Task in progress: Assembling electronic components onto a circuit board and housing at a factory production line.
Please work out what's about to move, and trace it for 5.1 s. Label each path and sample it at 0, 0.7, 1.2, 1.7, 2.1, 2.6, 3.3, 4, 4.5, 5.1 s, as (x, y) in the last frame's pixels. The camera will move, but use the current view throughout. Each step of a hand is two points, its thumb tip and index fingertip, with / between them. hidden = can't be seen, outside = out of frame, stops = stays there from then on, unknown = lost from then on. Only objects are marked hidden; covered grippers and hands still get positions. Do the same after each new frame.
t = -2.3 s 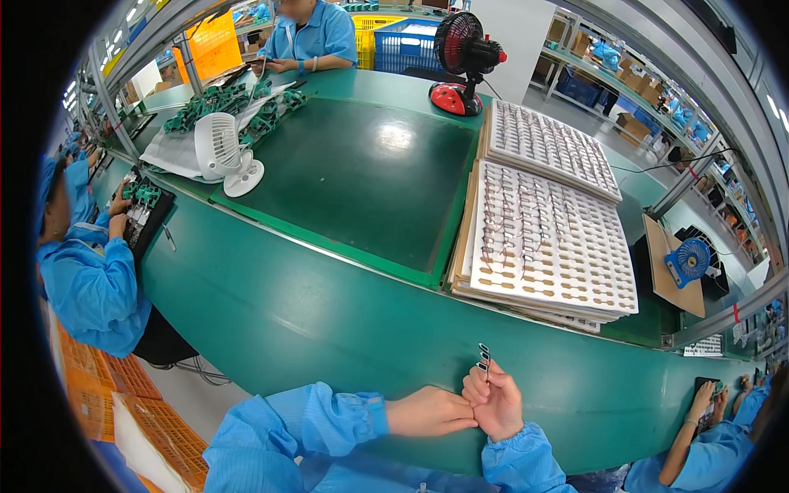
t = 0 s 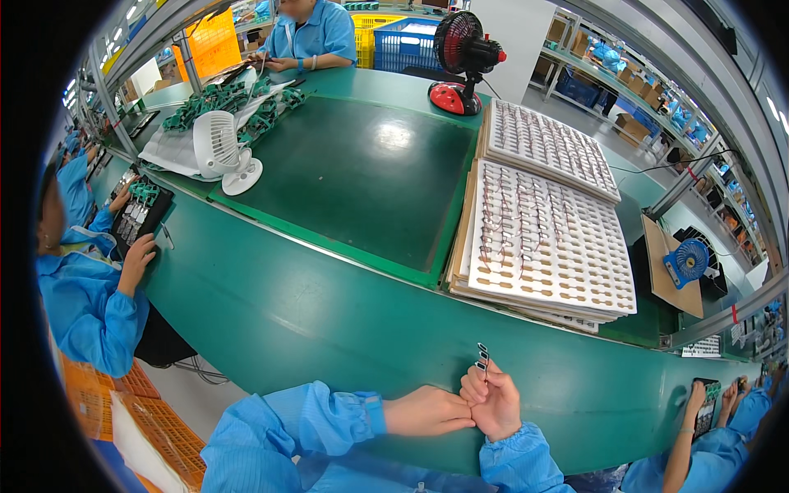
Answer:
black mat carrying three circuit boards: (141, 214) (141, 214) (141, 214) (141, 214) (141, 214) (270, 309) (418, 379) stops
bunch of small wired speakers: hidden (482, 357) (483, 356) (479, 356) (484, 355) (481, 354) (508, 393) (472, 396) (466, 372) (464, 378)
left hand: (469, 426)/(461, 422) (469, 426)/(463, 424) (469, 427)/(461, 424) (453, 454)/(451, 444) (190, 278)/(187, 266) (183, 288)/(184, 286) (302, 370)/(302, 352) (461, 392)/(473, 382) (466, 351)/(471, 347) (454, 352)/(473, 346)

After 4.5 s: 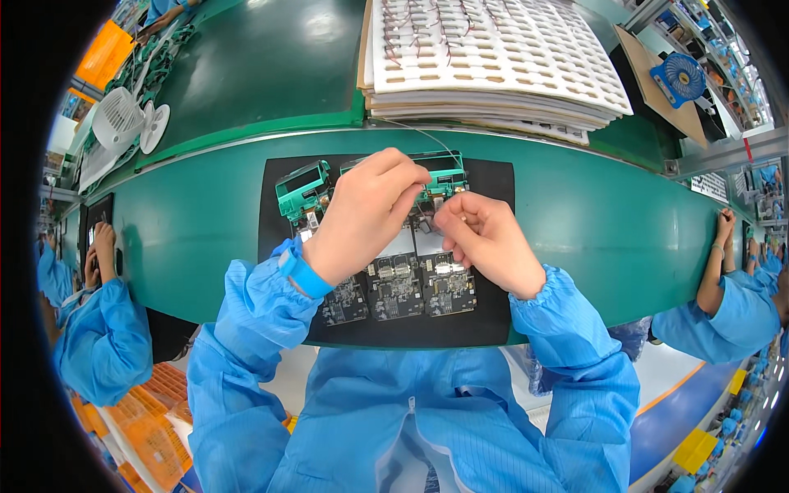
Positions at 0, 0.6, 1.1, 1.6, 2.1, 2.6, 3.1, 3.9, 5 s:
bunch of small wired speakers: (428, 217) (429, 225) (429, 227) (431, 225) (432, 227) (417, 237) (363, 211) (365, 222) (285, 210)
left hand: (417, 187)/(421, 180) (405, 195)/(426, 180) (411, 194)/(421, 182) (407, 193)/(423, 183) (390, 207)/(422, 184) (390, 229)/(412, 187) (352, 198)/(349, 192) (330, 219)/(352, 190) (281, 212)/(281, 198)
right hand: (439, 218)/(440, 229) (444, 219)/(441, 228) (446, 221)/(441, 229) (446, 221)/(443, 229) (451, 225)/(445, 236) (440, 244)/(432, 253) (383, 225)/(384, 222) (389, 222)/(385, 224) (311, 229)/(306, 212)

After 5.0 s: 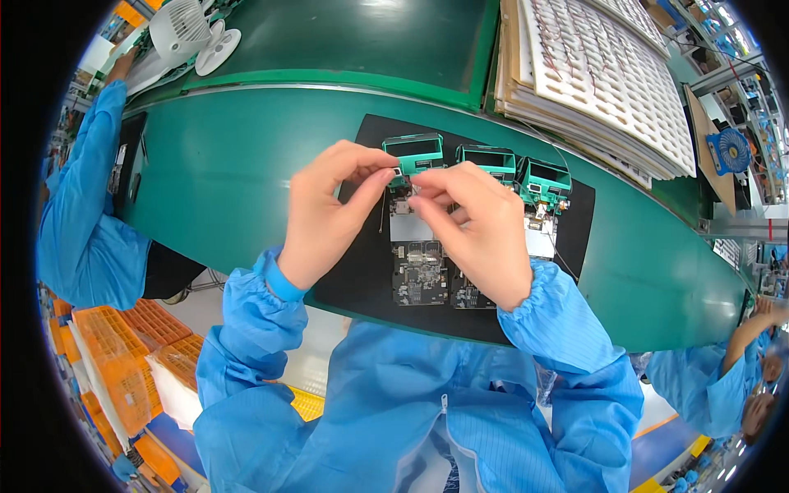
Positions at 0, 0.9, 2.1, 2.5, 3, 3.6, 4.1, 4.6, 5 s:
black mat carrying three circuit boards: (459, 234) (459, 234) (459, 234) (459, 234) (459, 234) (459, 234) (459, 234) (459, 234) (444, 229)
left hand: (385, 176)/(391, 162) (371, 199)/(396, 171) (364, 178)/(390, 165) (366, 177)/(384, 166) (378, 169)/(383, 163) (371, 200)/(373, 194) (459, 261)/(458, 252) (478, 311)/(486, 298) (312, 197)/(313, 177)
right hand: (421, 203)/(421, 185) (495, 194)/(491, 176) (532, 194)/(539, 200) (534, 199)/(542, 202) (557, 181)/(563, 183) (468, 189)/(474, 194) (482, 250)/(481, 247) (517, 316)/(521, 314) (632, 370)/(627, 371)

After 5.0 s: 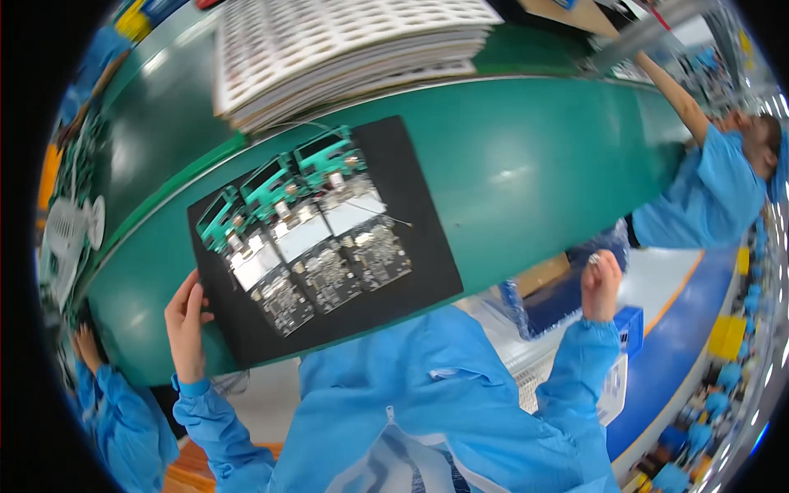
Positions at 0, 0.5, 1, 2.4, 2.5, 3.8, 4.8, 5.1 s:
black mat carrying three circuit boards: (323, 242) (311, 237) (244, 269) (114, 295) (114, 295) hidden hidden hidden
left hand: (198, 291)/(196, 273) (210, 278)/(207, 248) (227, 272)/(221, 228) (171, 282)/(176, 277) (171, 282)/(176, 277) (166, 265)/(171, 261) (175, 271)/(181, 265) (176, 270)/(182, 263)
right hand: (600, 257)/(596, 261) (444, 249)/(450, 238) (356, 343)/(360, 328) (132, 133)/(137, 126) (131, 133)/(136, 126) (145, 250)/(147, 249) (156, 244)/(162, 252) (155, 245)/(162, 252)

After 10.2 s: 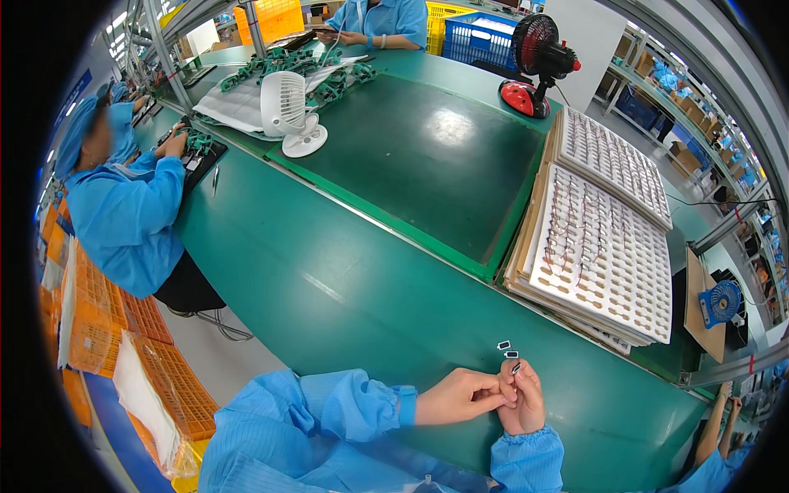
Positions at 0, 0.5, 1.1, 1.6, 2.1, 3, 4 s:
black mat carrying three circuit boards: (195, 159) (195, 159) (195, 159) (195, 159) (195, 159) (330, 307) (456, 399)
bunch of small wired speakers: (510, 354) (510, 355) (511, 353) (514, 353) (517, 358) (506, 368) (521, 405)
right hand: (519, 372)/(510, 377) (519, 372)/(511, 378) (520, 371)/(512, 377) (523, 370)/(514, 375) (524, 375)/(518, 378) (516, 385)/(512, 390) (533, 419)/(525, 417)

